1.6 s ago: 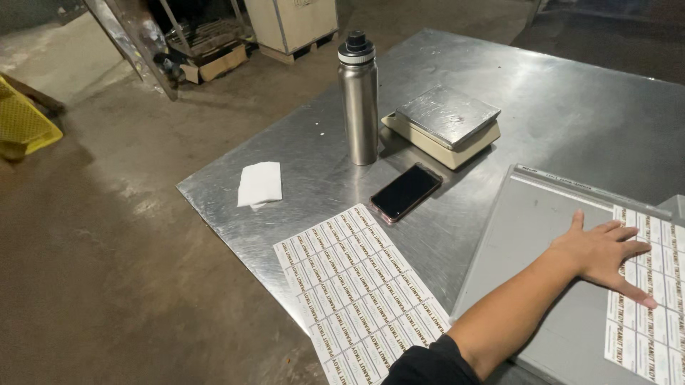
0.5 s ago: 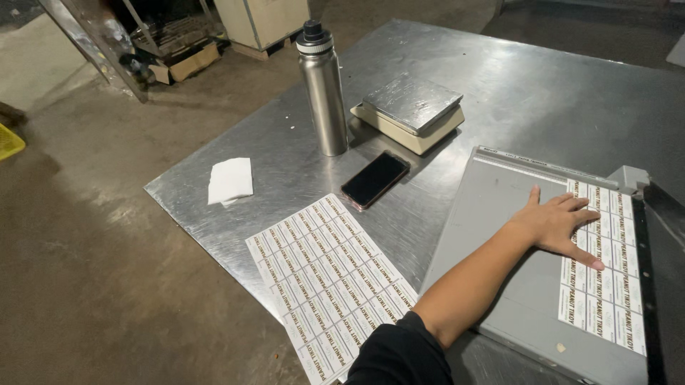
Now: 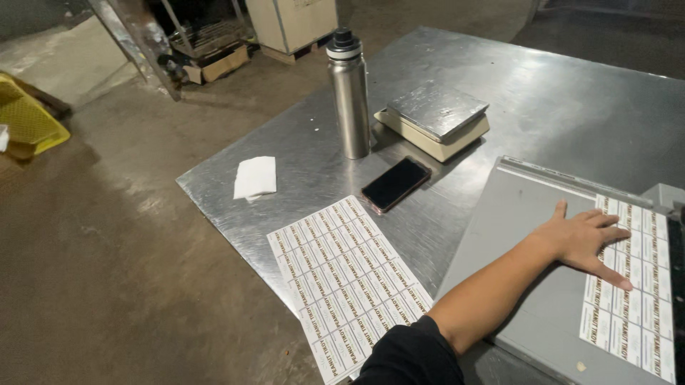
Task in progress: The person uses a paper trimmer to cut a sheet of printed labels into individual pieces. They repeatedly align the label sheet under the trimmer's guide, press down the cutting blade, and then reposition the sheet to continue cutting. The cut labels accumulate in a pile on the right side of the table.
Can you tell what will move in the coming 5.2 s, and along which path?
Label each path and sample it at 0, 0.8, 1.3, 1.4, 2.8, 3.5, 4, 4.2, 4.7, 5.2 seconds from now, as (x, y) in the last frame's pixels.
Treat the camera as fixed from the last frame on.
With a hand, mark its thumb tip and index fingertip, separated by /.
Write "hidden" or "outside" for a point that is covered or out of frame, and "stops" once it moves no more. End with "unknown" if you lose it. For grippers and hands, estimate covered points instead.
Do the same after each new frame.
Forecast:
printed label sheet: (628, 283) (625, 277) (656, 279) (661, 280) outside outside outside outside (684, 286) (682, 281)
left hand: (621, 295)/(625, 233) (618, 285)/(622, 225) (644, 291)/(637, 217) (646, 295)/(637, 218) (680, 315)/(665, 223) (682, 317)/(664, 226) (682, 319)/(664, 227) (681, 319)/(664, 224) (680, 318)/(662, 225) (681, 313)/(664, 218)
right hand: (671, 196)/(622, 171) (620, 185)/(608, 180) outside outside outside outside outside outside outside outside

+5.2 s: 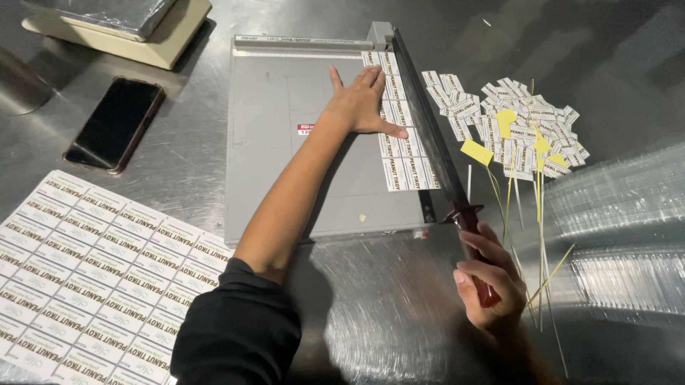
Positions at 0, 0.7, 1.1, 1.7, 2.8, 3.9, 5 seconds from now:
trimmer blade arm with red handle: (457, 199) (456, 194) (459, 197) (459, 197) (509, 127) stops
left hand: (403, 144)/(378, 72) (404, 141)/(377, 69) (398, 126)/(383, 76) (402, 134)/(392, 83) (386, 140)/(375, 75) (385, 147)/(377, 81) (388, 149)/(374, 74)
right hand: (456, 270)/(463, 269) (455, 267)/(465, 269) (457, 266)/(466, 268) (455, 264)/(465, 268) (506, 201)/(520, 148) (438, 144)/(433, 122) (411, 94)/(409, 75)

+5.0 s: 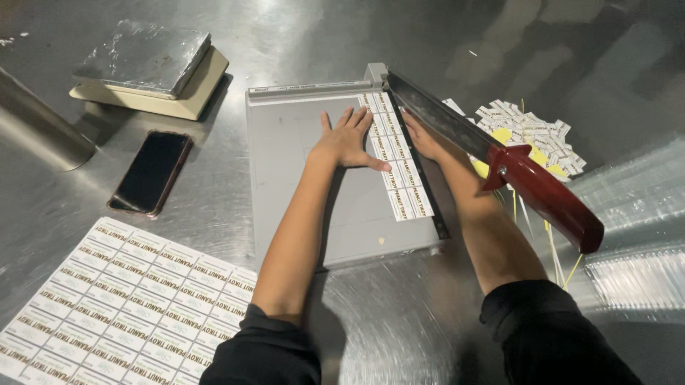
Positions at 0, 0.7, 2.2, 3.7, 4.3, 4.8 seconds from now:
trimmer blade arm with red handle: (490, 154) (474, 148) (465, 146) (443, 210) (444, 218) (439, 225)
right hand: (403, 125)/(400, 109) (552, 184)/(560, 153) (554, 174)/(537, 174) (466, 286)/(473, 286) (453, 293)/(466, 297) (453, 302)/(454, 300)

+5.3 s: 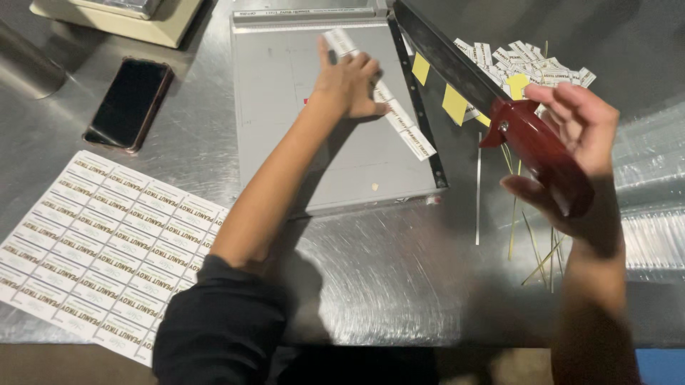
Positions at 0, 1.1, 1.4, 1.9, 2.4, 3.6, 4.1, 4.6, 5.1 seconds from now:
printed label sheet: (381, 94) (324, 86) (324, 88) (316, 84) (316, 85) (340, 34) (338, 30) stops
trimmer blade arm with red handle: (497, 108) (495, 107) (495, 107) (495, 107) (495, 107) (503, 96) (494, 112) (480, 139) (510, 78)
left hand: (387, 111)/(374, 68) (376, 125)/(357, 89) (375, 125)/(357, 88) (371, 126)/(350, 86) (371, 123)/(350, 83) (404, 48)/(387, 26) (397, 44)/(387, 21) (398, 44)/(388, 20) (380, 42)/(362, 12)
right hand: (507, 179)/(560, 91) (443, 125)/(439, 99) (453, 124)/(467, 104) (406, 64)/(409, 39) (418, 78)/(420, 58) (537, 156)/(541, 136) (518, 172)/(524, 159) (486, 206)/(496, 198) (557, 109)/(571, 105)

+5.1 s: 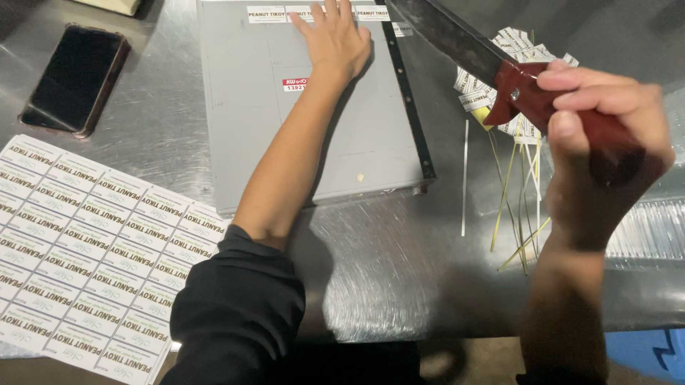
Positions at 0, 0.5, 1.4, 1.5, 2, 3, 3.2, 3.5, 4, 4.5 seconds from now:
printed label sheet: (318, 13) (338, 12) (339, 12) (338, 13) (339, 12) (356, 12) (355, 13) (353, 14) (355, 14) (359, 13)
trimmer blade arm with red handle: (504, 77) (489, 103) (485, 107) (485, 108) (473, 127) (494, 88) (487, 97) (481, 104) (475, 121) (490, 100)
left hand: (364, 29)/outside (378, 37)/(371, 13) (377, 35)/(373, 9) (377, 34)/(373, 8) (378, 33)/(374, 8) (380, 42)/(376, 13) (378, 39)/(376, 13) stops
right hand: (555, 112)/(564, 108) (519, 168)/(538, 145) (510, 172)/(529, 153) (509, 173)/(529, 154) (482, 199)/(501, 187) (521, 148)/(554, 127) (510, 162)/(540, 139) (505, 169)/(532, 151) (492, 189)/(517, 177) (531, 154)/(549, 140)

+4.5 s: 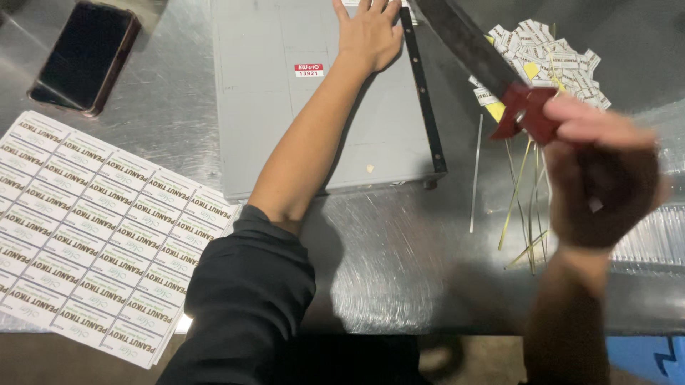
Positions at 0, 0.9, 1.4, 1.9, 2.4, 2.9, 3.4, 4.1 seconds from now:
printed label sheet: (376, 2) (400, 5) (401, 4) hidden hidden hidden hidden hidden
trimmer blade arm with red handle: (513, 93) (508, 90) (500, 107) (486, 120) (534, 54) stops
pile of cut labels: (543, 64) (543, 64) (543, 64) (543, 64) (543, 64) (543, 64) (591, 45) (585, 68)
left hand: (395, 27)/outside (394, 29)/outside (395, 27)/outside (394, 29)/(390, 1) (389, 25)/(394, 17) (384, 9)/(389, 12) (390, 9)/(396, 13) (368, 2)/(377, 8)
right hand: (554, 150)/(573, 136) (529, 157)/(563, 134) (519, 172)/(544, 158) (513, 176)/(533, 158) (527, 66)/(542, 44) (410, 33)/(408, 8) (511, 70)/(528, 42) (472, 183)/(498, 147)

